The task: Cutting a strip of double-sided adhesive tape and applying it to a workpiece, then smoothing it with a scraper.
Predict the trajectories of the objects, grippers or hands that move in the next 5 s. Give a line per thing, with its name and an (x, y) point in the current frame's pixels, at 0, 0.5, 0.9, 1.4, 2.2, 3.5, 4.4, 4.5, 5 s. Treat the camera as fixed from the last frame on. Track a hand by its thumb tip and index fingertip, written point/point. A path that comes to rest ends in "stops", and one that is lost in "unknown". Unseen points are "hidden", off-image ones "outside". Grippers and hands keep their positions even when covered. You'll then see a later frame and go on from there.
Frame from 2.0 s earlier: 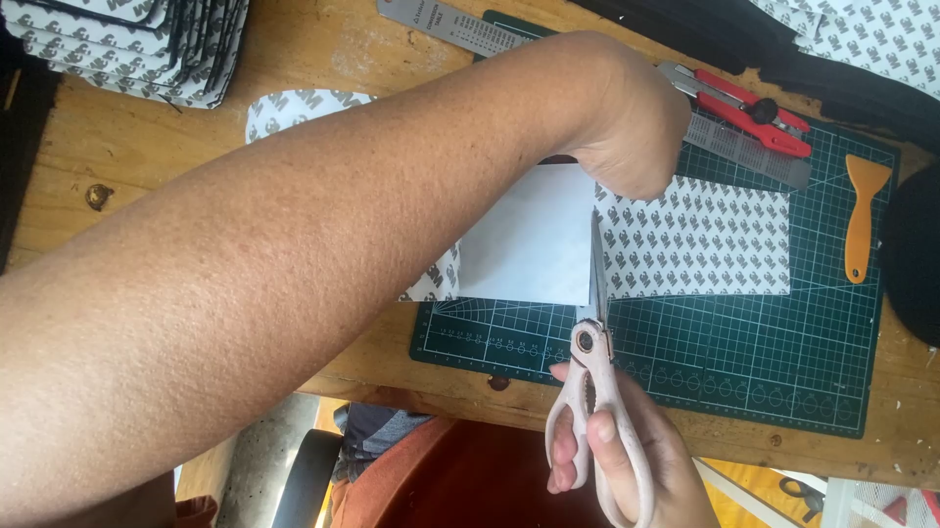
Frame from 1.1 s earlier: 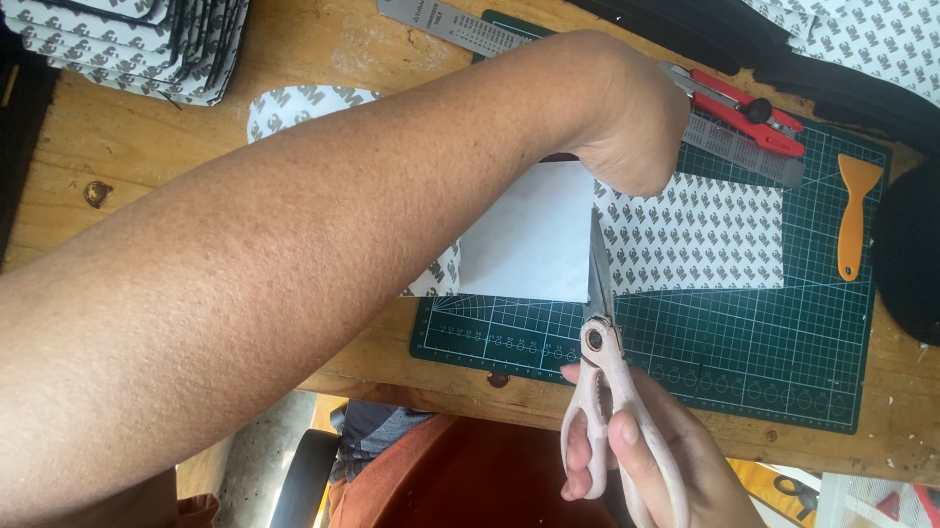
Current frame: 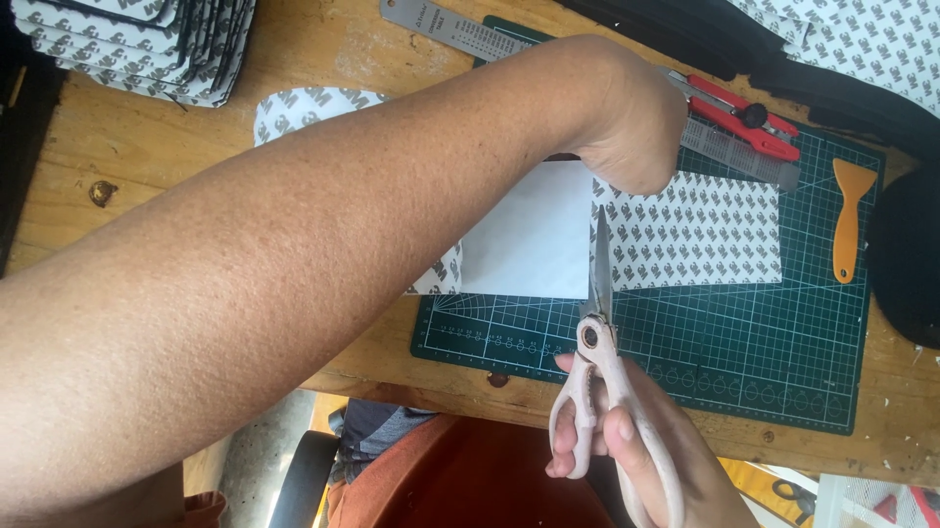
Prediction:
pale pink-handled scissors: (595, 345) (594, 321) (595, 307) (591, 298) stops
left hand: (636, 156)/(624, 166) (637, 155)/(625, 169) (643, 157)/(643, 152) (641, 158)/(640, 154) (642, 156)/(643, 153) (647, 161)/(650, 152) (646, 159)/(647, 155) (650, 163)/(663, 145) (646, 163)/(648, 152)
right hand: (610, 407)/(555, 364) (601, 374)/(552, 334) (600, 353)/(551, 313) (598, 337)/(543, 314) (600, 334)/(546, 306) (596, 336)/(548, 312) stops

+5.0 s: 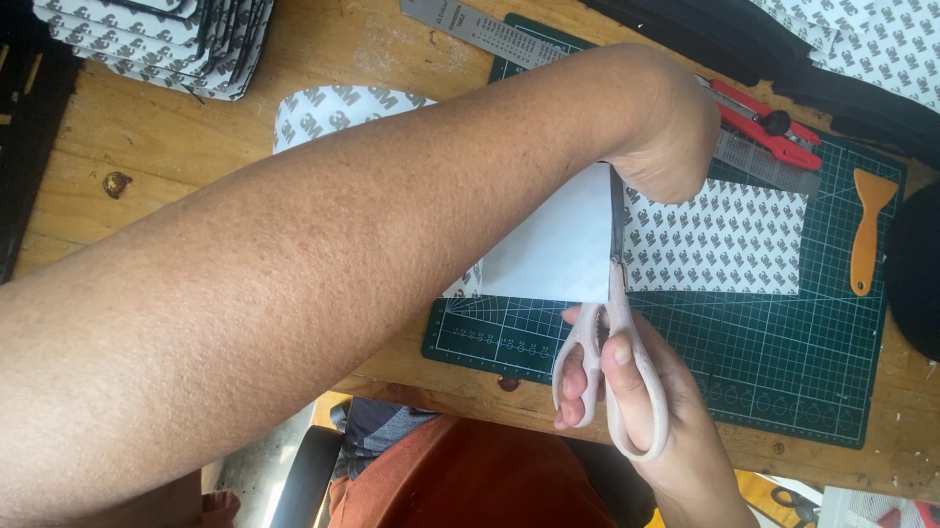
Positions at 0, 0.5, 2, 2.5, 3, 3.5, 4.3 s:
pale pink-handled scissors: (615, 304) (616, 303) (780, 393) (845, 363) (854, 361) (926, 369) (926, 369)
3M-printed rectangular sheet: (712, 239) (714, 235) (718, 203) (729, 181) (737, 192) (766, 187) (780, 148)
left hand: (669, 168)/(669, 157) (670, 168)/(670, 157) (612, 128)/(616, 154) (612, 86)/(636, 105) (613, 89)/(641, 112) (686, 58)/(685, 72) (706, 60)/(711, 3)
right hand: (610, 341)/(562, 320) (610, 342)/(564, 322) (747, 444)/(776, 382) (831, 456)/(837, 444) (841, 428)/(905, 361) (834, 267)/(916, 207) (871, 213)/(888, 195)

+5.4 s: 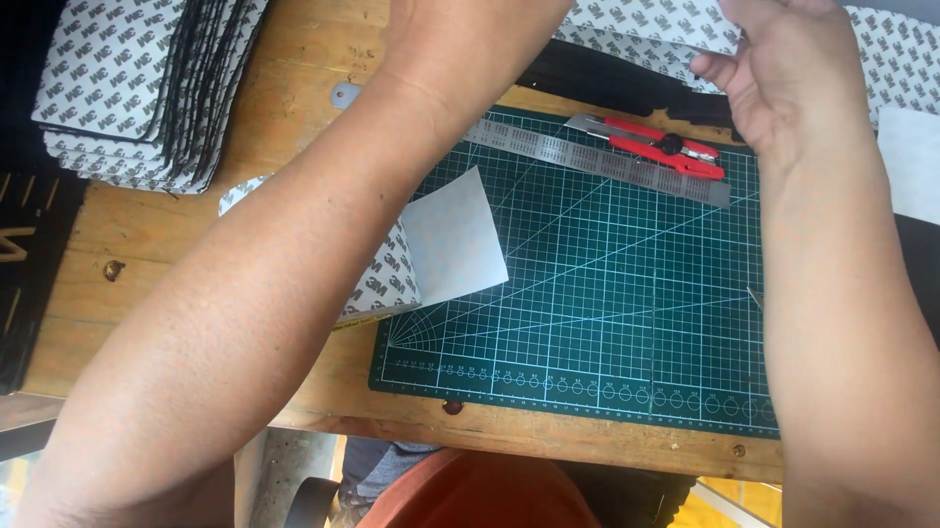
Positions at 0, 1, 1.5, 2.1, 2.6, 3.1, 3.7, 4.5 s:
roll of 3M double-sided tape: (374, 271) (374, 271) (374, 271) (334, 254) (328, 256) (322, 260) (305, 258) (228, 253)
left hand: (485, 58)/(484, 7) (514, 177)/(474, 50) (430, 331)/(330, 155) (380, 347)/(306, 199) (366, 351)/(310, 200) (364, 350)/(307, 199) (337, 349)/(281, 194) (175, 343)/(183, 237)
right hand: outside (571, 200)/(544, 206) (563, 232)/(556, 212) (549, 257)/(530, 261) (533, 277)/(521, 282) (520, 276)/(513, 284) (527, 278)/(520, 288) (530, 285)/(527, 303)

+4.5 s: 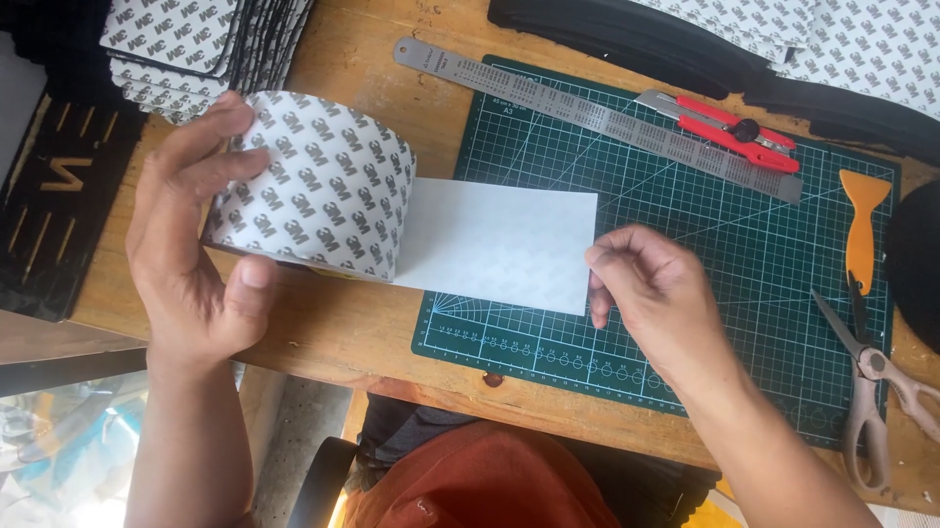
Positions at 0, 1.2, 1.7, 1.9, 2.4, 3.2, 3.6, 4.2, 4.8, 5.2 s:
roll of 3M double-sided tape: (311, 185) (329, 184) (339, 186) (329, 183) (340, 184) (332, 184) (318, 184) (343, 188) stops
left hand: (259, 269)/(264, 167) (209, 196)/(213, 143) (240, 223)/(231, 177) (212, 211)/(216, 151) (255, 232)/(237, 167) (236, 229)/(230, 180) (212, 234)/(220, 177) (247, 233)/(242, 180) (246, 235)/(238, 182) (239, 234)/(236, 183)
right hand: (592, 259)/(588, 277) (711, 302)/(706, 315) (752, 316)/(744, 336) (762, 316)/(756, 335) (768, 323)/(760, 334) (767, 319)/(763, 335) (771, 322)/(767, 341) (775, 318)/(771, 332) (786, 323)/(783, 338) (809, 326)/(800, 326)

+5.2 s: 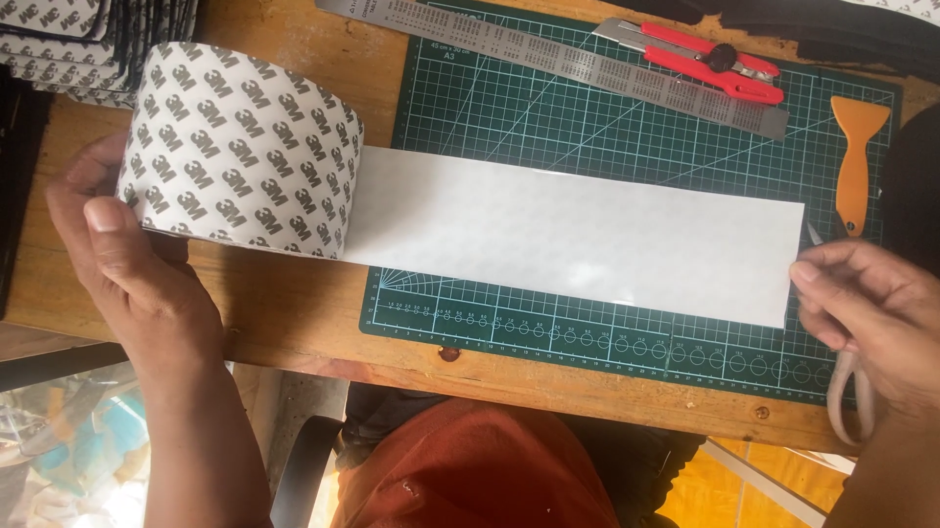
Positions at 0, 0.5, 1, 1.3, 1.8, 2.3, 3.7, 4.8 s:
pale pink-handled scissors: (846, 374) (846, 374) (846, 374) (846, 374) (868, 315) (877, 328) (933, 341) (895, 316)
roll of 3M double-sided tape: (242, 151) (241, 151) (249, 151) (255, 154) (253, 154) (259, 161) (285, 156) (299, 160)
left hand: (100, 211)/(125, 155) (87, 213)/(127, 156) (109, 210)/(138, 158) (115, 224)/(140, 154) (141, 230)/(143, 147) (151, 232)/(148, 170) (211, 235)/(166, 139) (260, 233)/(196, 154)
right hand: (799, 272)/(790, 272) (822, 275)/(807, 279) (859, 266)/(842, 268) (839, 314)/(878, 295) (834, 357)/(858, 328) (855, 378)/(888, 347) outside (903, 320)/(917, 305)

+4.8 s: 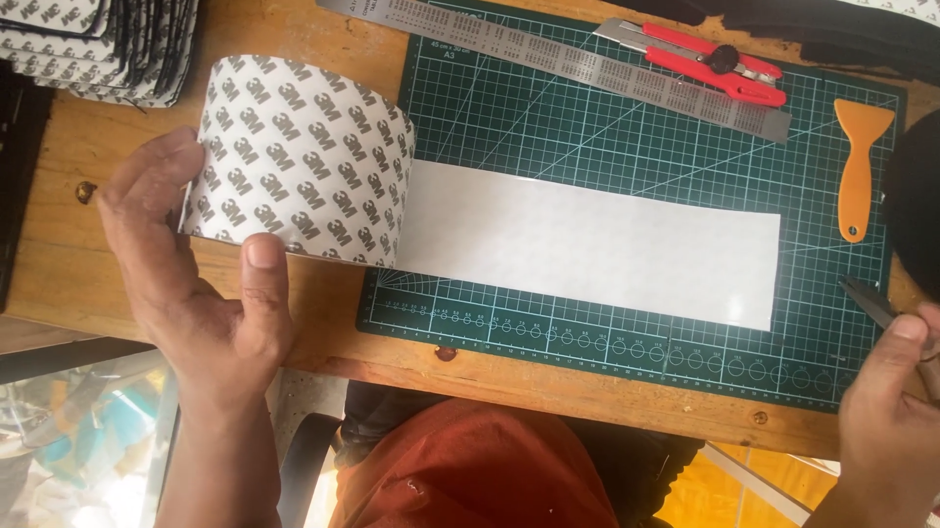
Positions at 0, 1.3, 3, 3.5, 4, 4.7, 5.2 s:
pale pink-handled scissors: (899, 324) (922, 333) outside stops
roll of 3M double-sided tape: (301, 161) (308, 161) (325, 162) stops
3M-printed rectangular sheet: hidden hidden hidden hidden (831, 132) (736, 180) (709, 194)
left hand: (261, 234)/(198, 155) (278, 251)/(201, 147) (242, 349)/(206, 294) (600, 221)/(640, 207) (588, 123)/(603, 118) (555, 200)/(543, 159) (534, 218)/(518, 207)

